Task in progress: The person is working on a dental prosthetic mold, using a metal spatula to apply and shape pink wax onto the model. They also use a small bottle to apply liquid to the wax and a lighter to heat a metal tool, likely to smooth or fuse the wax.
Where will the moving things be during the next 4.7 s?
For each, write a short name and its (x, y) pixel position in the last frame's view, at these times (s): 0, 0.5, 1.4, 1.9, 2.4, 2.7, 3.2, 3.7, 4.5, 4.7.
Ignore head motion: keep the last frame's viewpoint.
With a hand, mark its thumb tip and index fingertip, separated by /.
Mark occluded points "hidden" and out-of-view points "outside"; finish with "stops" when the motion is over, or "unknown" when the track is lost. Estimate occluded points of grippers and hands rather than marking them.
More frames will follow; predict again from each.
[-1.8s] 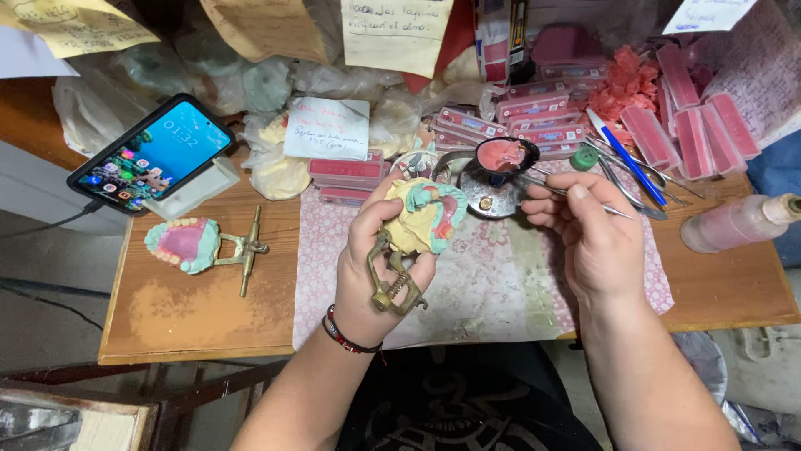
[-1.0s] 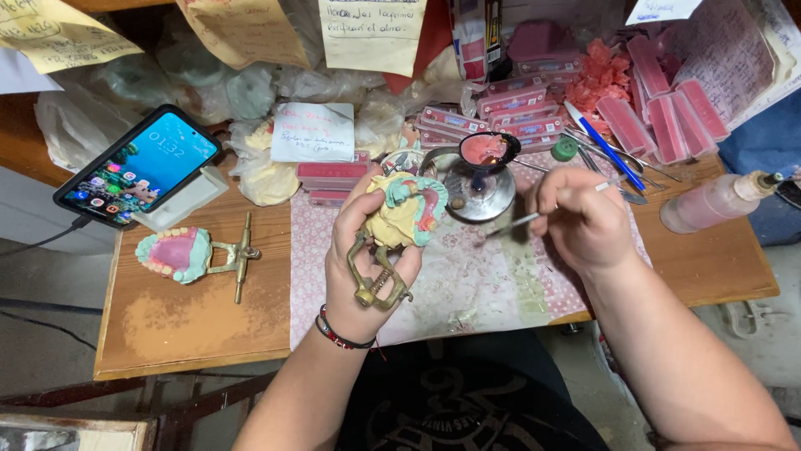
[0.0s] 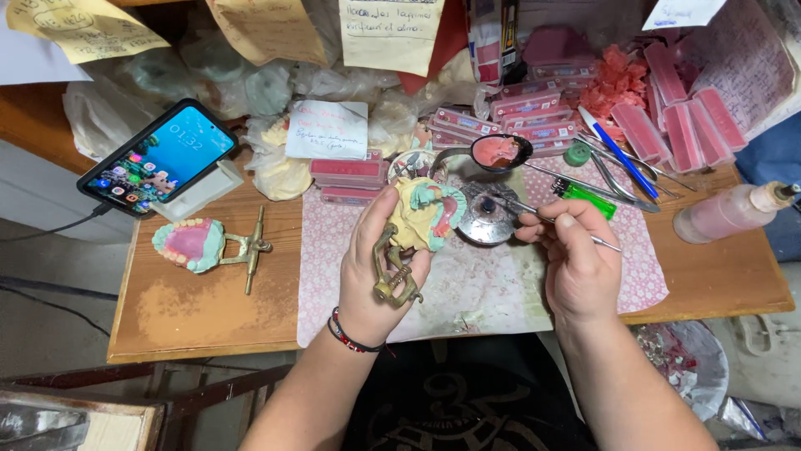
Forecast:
metal wax knife with pointed end: (558, 223) (554, 228) (557, 229) (558, 230) (557, 230) (557, 230) (518, 265) stops
left hand: (417, 251)/(388, 192) (418, 253)/(388, 195) (421, 254)/(395, 196) (419, 253)/(395, 196) (420, 254)/(396, 197) (420, 254)/(396, 197) (423, 255)/(401, 196) stops
right hand: (560, 220)/(544, 212) (557, 225)/(538, 216) (559, 229)/(541, 218) (560, 229)/(543, 220) (560, 228)/(542, 219) (559, 230)/(541, 220) (521, 273)/(493, 257) (520, 274)/(492, 262) (520, 270)/(493, 262) (518, 266)/(490, 256)

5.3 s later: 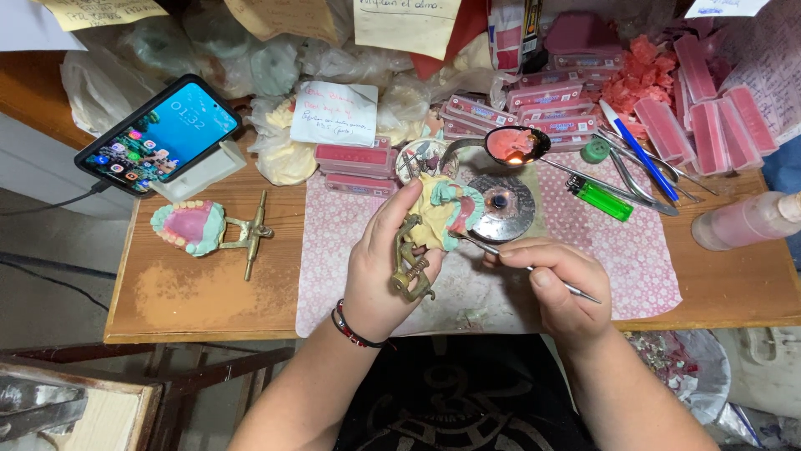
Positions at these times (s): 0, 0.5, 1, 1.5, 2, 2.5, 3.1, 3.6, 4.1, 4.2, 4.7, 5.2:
metal wax knife with pointed end: (529, 267) (529, 264) (529, 273) (523, 282) (526, 278) (521, 289) (522, 288) (525, 277) (534, 268) (534, 274) (529, 277) (533, 269)
right hand: (534, 273)/(503, 261) (536, 271)/(508, 256) (531, 280)/(505, 265) (526, 292)/(496, 276) (529, 289)/(502, 272) (521, 299)/(493, 279) (521, 300)/(495, 281) (526, 288)/(503, 268) (544, 277)/(514, 259) (538, 282)/(512, 266) (533, 285)/(508, 268) (536, 274)/(510, 259)

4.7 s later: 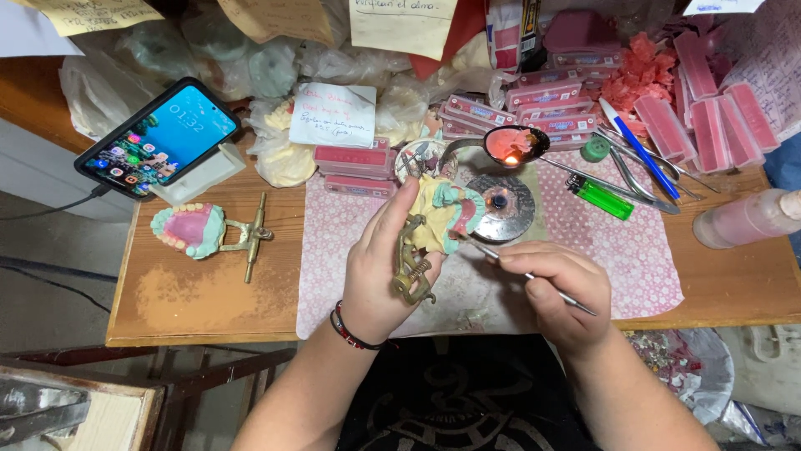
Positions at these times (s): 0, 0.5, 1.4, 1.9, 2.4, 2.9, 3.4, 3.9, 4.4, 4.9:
metal wax knife with pointed end: (528, 274) (532, 266) (544, 261) (546, 262) (546, 264) (545, 266) (554, 260) (596, 189) (598, 222) (546, 243)
right hand: (532, 282)/(508, 266) (535, 272)/(510, 257) (544, 268)/(523, 253) (545, 270)/(527, 256) (540, 270)/(521, 262) (535, 272)/(518, 265) (548, 266)/(528, 257) (597, 177)/(579, 173) (602, 219)/(577, 206) (552, 252)/(532, 239)

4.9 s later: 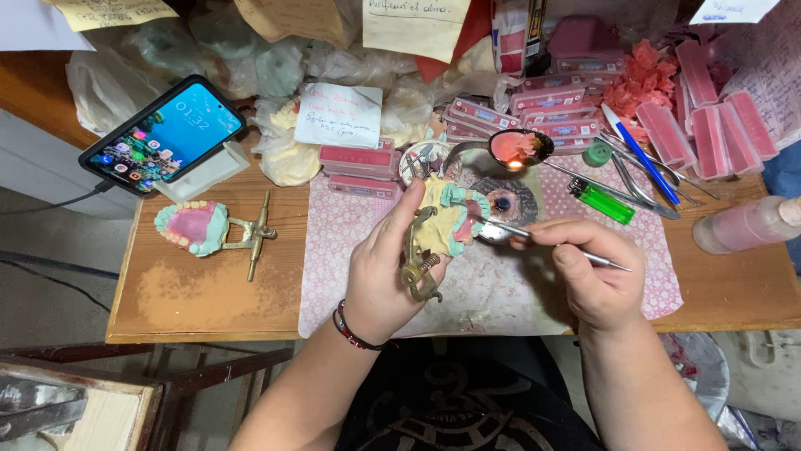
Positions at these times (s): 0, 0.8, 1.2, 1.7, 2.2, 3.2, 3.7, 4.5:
dental model with yellow plaster base on brass articulator: (439, 228) (440, 230) (437, 230) (431, 232) (424, 230) (414, 233) (408, 244) (421, 248)
metal wax knife with pointed end: (551, 243) (544, 263) (544, 263) (548, 269) (539, 283) (628, 214) (574, 232) (575, 232)
left hand: (443, 255)/(414, 187) (438, 254)/(418, 191) (437, 256)/(415, 193) (438, 255)/(412, 194) (434, 251)/(401, 189) (440, 259)/(389, 198) (432, 269)/(396, 224) (438, 269)/(411, 228)
right hand: (557, 251)/(537, 238) (548, 283)/(526, 261) (551, 280)/(525, 258) (553, 288)/(527, 264) (537, 300)/(519, 282) (608, 240)/(611, 203) (575, 242)/(571, 226) (649, 209)/(642, 203)

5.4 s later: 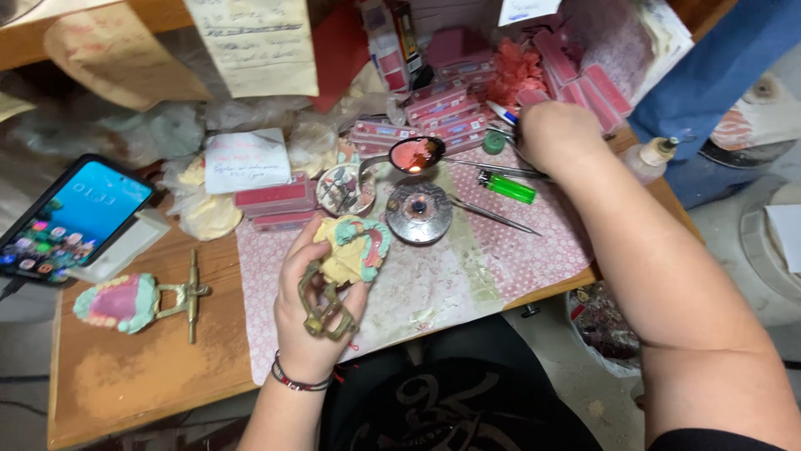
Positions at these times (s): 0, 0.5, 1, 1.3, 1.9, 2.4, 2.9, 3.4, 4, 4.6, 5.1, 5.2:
dental model with yellow plaster base on brass articulator: (344, 266) (343, 274) (357, 290) (361, 292) (367, 296) (368, 297) (357, 289) (354, 294) (355, 295) (348, 293) (337, 291) (336, 290)
long thin double-ended metal spatula: hidden (504, 222) (466, 287) (455, 314) (449, 319) (447, 327) (471, 281) (522, 130) (524, 99) (533, 112) hidden hidden
left hand: (362, 283)/(327, 249) (358, 289)/(325, 270) (362, 304)/(339, 294) (366, 304)/(344, 298) (360, 308)/(353, 295) (364, 304)/(356, 296) (363, 303)/(341, 292) (368, 309)/(338, 293) (369, 309)/(339, 292) (368, 308)/(332, 289) (365, 306)/(321, 279) (364, 306)/(322, 278)
right hand: (531, 137)/(535, 132) (495, 229)/(512, 230) (407, 288)/(403, 278) (398, 297)/(415, 298) (388, 298)/(405, 306) (386, 302)/(405, 313) (429, 270)/(453, 267) (453, 145)/(456, 133) (466, 123)/(478, 117) (548, 136)/(563, 130) (553, 141)/(552, 129) (549, 140)/(543, 129)

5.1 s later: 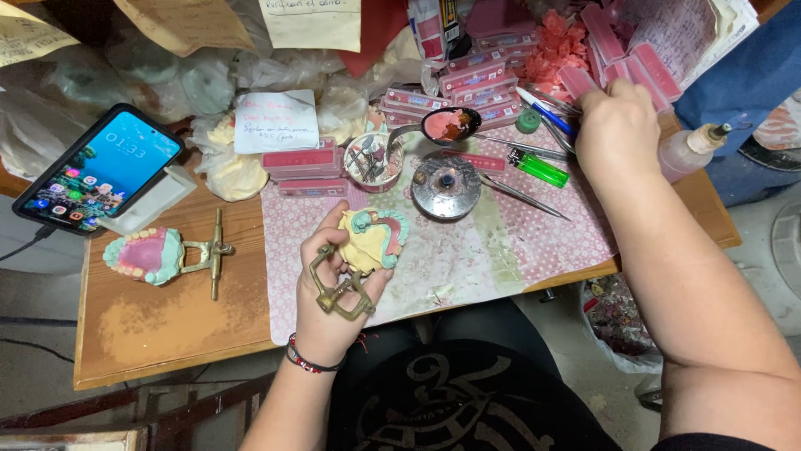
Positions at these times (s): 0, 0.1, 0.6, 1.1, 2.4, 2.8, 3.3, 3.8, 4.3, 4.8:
dental model with yellow plaster base on brass articulator: (360, 256) (360, 255) (360, 255) (360, 255) (327, 263) (271, 288) (276, 290) (295, 285) (358, 273) (367, 266)
small flat pink wax strip: (484, 163) (484, 163) (480, 163) (500, 120) hidden hidden hidden hidden hidden hidden
left hand: (387, 273)/(346, 242) (386, 272)/(346, 241) (388, 272)/(345, 243) (387, 271)/(344, 243) (354, 291)/(298, 229) (305, 320)/(235, 272) (283, 321)/(251, 254) (311, 311)/(281, 255) (389, 305)/(341, 270) (391, 299)/(302, 236)
right hand: (591, 120)/(590, 108) (587, 118)/(582, 107) (498, 171)/(500, 161) (517, 124)/(515, 117) (447, 241)/(445, 234) (446, 239)/(444, 235) (442, 241)/(441, 237) (433, 244)/(429, 241) (495, 230)/(497, 227) (729, 154)/(765, 183)

